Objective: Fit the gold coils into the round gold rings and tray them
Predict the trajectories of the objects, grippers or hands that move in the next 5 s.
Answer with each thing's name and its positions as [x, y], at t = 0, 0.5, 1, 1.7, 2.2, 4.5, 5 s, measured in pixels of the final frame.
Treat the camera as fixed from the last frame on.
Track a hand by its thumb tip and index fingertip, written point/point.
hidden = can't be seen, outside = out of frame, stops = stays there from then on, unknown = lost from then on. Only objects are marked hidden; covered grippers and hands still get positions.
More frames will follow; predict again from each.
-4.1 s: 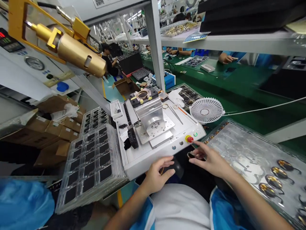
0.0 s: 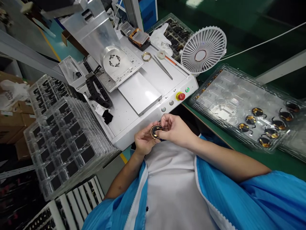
clear tray with black pads: [60, 146] [60, 146] [60, 146] [60, 146] [60, 146] [60, 146] [57, 155]
left hand: [160, 142]/[151, 124] [160, 142]/[151, 125] [161, 142]/[151, 128] [159, 141]/[144, 121] [160, 139]/[140, 120] [162, 147]/[161, 142] [99, 163]/[82, 146]
right hand: [156, 134]/[163, 127] [155, 134]/[164, 127] [151, 138]/[162, 133] [156, 94]/[164, 96] [149, 121]/[161, 120] unknown

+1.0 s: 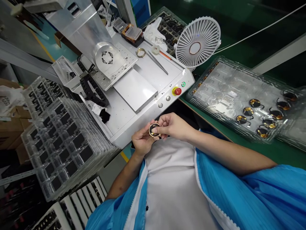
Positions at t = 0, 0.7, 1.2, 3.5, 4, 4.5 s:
clear tray with black pads: [57, 147] [57, 147] [57, 147] [57, 147] [55, 156] outside
left hand: [159, 138]/[148, 124] [156, 136]/[141, 117] [158, 135]/[135, 116] [160, 143]/[158, 138] [98, 162]/[81, 146] [41, 114]/[24, 107]
right hand: [148, 134]/[159, 129] [152, 90]/[160, 92] [145, 117]/[158, 115] unknown

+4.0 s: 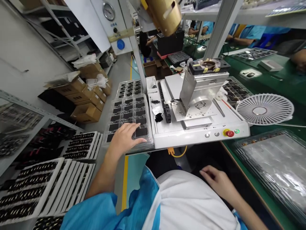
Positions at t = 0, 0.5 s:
clear tray with black pads: [128, 119] [112, 82]
left hand: [145, 140]/[139, 124] [133, 95]/[127, 88]
right hand: [198, 171]/[200, 176] [206, 176]/[208, 182]

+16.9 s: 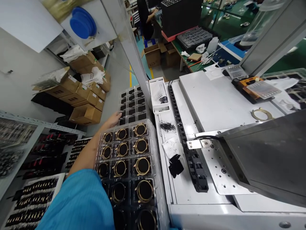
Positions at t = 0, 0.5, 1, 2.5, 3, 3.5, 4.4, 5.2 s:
clear tray with black pads: hidden [132, 105] [131, 105] [127, 99] stops
round gold ring: hidden hidden outside [272, 60] outside [287, 200] [246, 176] [228, 197]
round gold ring: hidden hidden hidden [153, 167] hidden outside hidden hidden

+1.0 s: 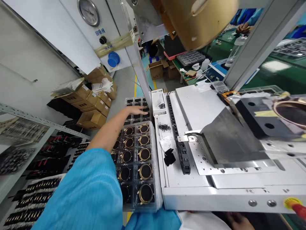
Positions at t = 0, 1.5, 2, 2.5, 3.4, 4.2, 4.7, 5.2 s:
round gold ring: [293, 114] [239, 80] [259, 78] [273, 201] [240, 181] [220, 196] [213, 191] [216, 194]
round gold ring: hidden [151, 142] [238, 95] [261, 97] [282, 99] [268, 90] hidden hidden
left hand: [147, 114]/[147, 108] [154, 164]/[154, 164] [290, 138]/[259, 129] outside/[292, 123] outside/[304, 105] outside outside/[269, 225] outside/[262, 227]

